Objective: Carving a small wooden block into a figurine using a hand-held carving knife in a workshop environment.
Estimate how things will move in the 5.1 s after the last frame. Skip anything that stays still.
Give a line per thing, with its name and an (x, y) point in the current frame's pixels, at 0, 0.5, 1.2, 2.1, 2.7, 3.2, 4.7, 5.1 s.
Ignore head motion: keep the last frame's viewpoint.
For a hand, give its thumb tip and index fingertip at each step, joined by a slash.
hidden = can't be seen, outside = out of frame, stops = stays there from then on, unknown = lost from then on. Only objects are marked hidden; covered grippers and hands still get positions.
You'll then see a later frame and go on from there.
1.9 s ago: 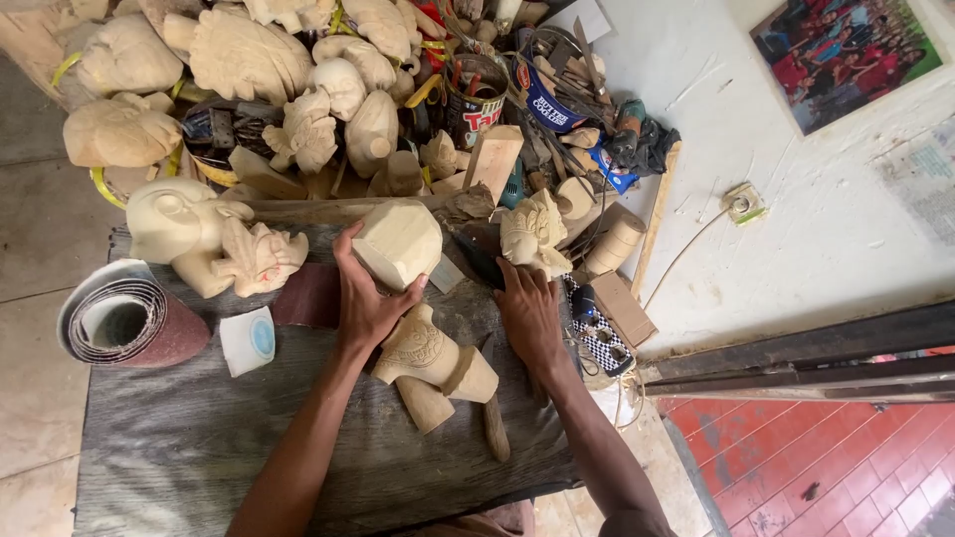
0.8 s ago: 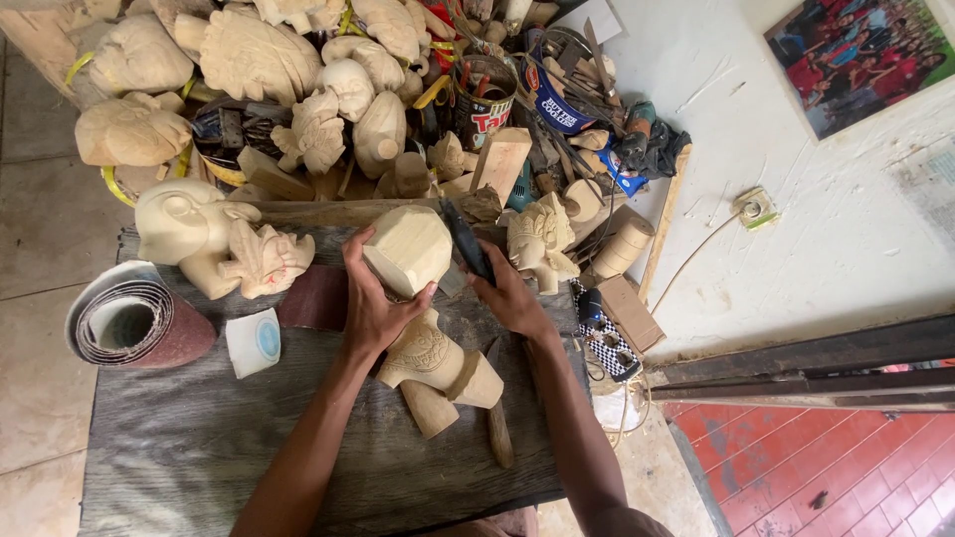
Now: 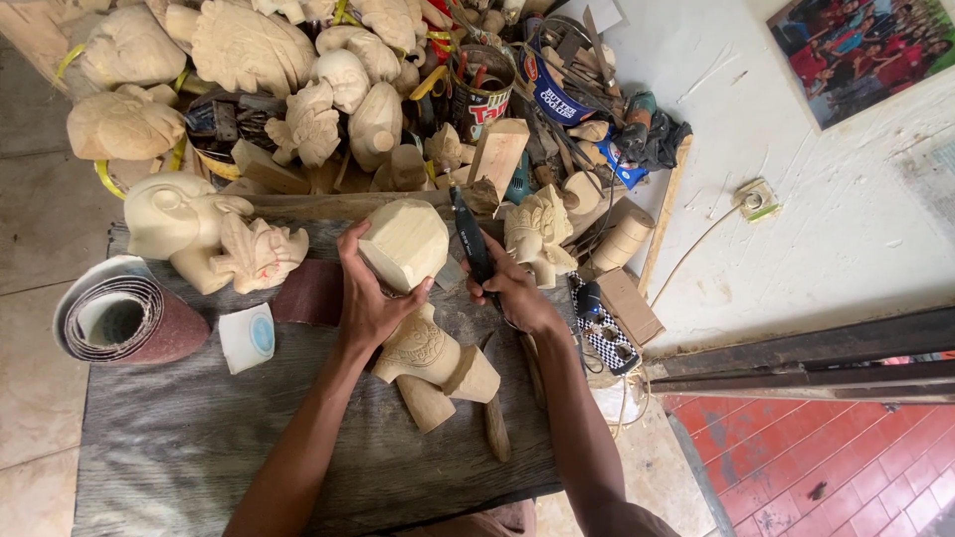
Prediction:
faceted pale wooden block: (404, 243) (406, 244) (401, 231) stops
dark hand-held rotary carving tool: (473, 242) (466, 243) (479, 240) (468, 255) (467, 255) (464, 262) stops
left hand: (433, 283)/(367, 227) (434, 284)/(371, 228) (428, 271)/(367, 217) (424, 258)/(384, 218) (418, 265)/(391, 220) stops
right hand: (489, 291)/(475, 228) (475, 277)/(472, 223) (480, 273)/(483, 242) (471, 272)/(462, 236) (468, 268)/(458, 236) (467, 269)/(457, 236) (466, 283)/(453, 253) (464, 282)/(453, 252)

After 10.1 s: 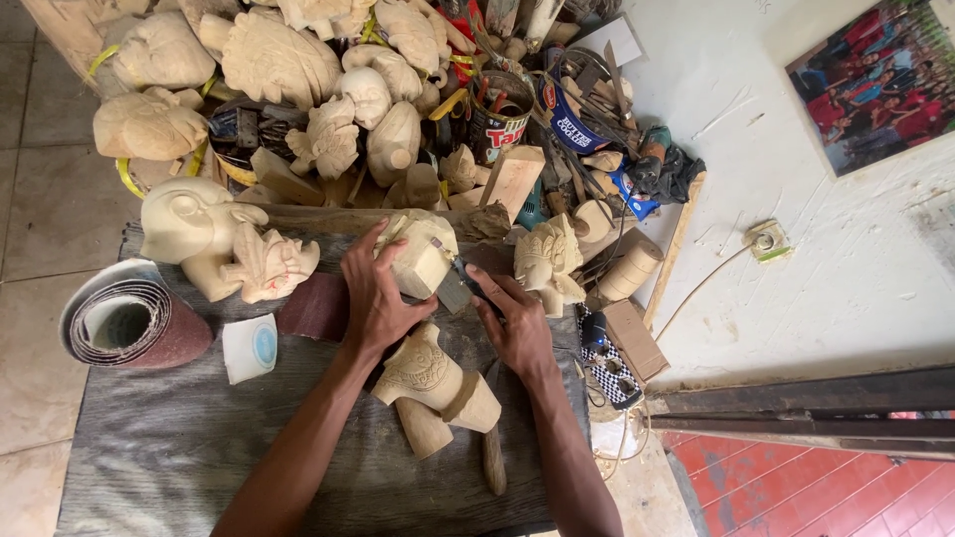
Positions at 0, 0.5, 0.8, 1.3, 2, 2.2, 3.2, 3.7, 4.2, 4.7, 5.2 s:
right hand: (477, 298)/(468, 268) (480, 291)/(481, 259) (489, 286)/(488, 256) (473, 295)/(467, 264) (474, 298)/(462, 267) (475, 298)/(462, 268) (479, 291)/(463, 264) (479, 291)/(462, 265) (479, 292)/(459, 264) stops

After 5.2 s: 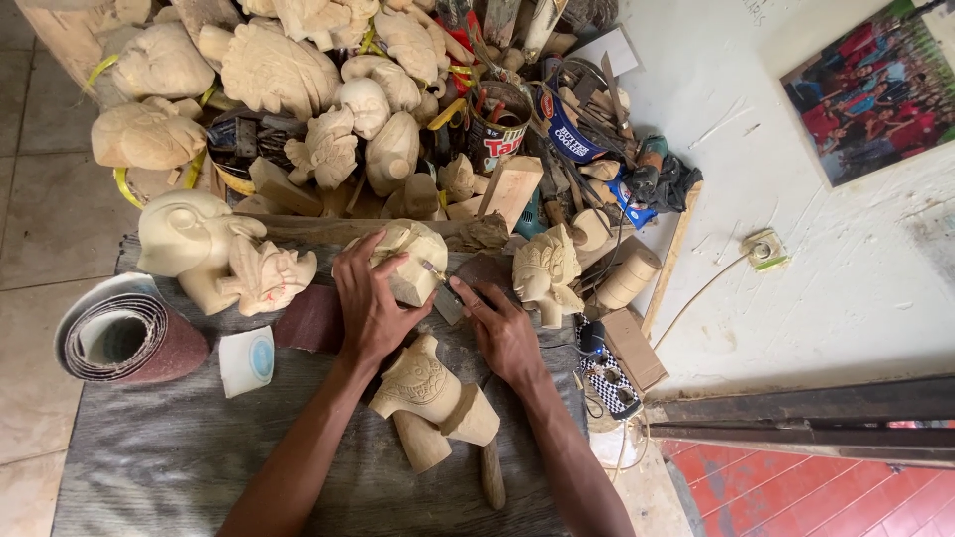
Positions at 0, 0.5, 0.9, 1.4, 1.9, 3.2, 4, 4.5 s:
right hand: (471, 310)/(453, 282) (472, 309)/(452, 282) (464, 322)/(446, 295) (471, 311)/(454, 283) (469, 318)/(450, 292) (473, 309)/(455, 281) (478, 296)/(465, 265) (473, 297)/(459, 268)

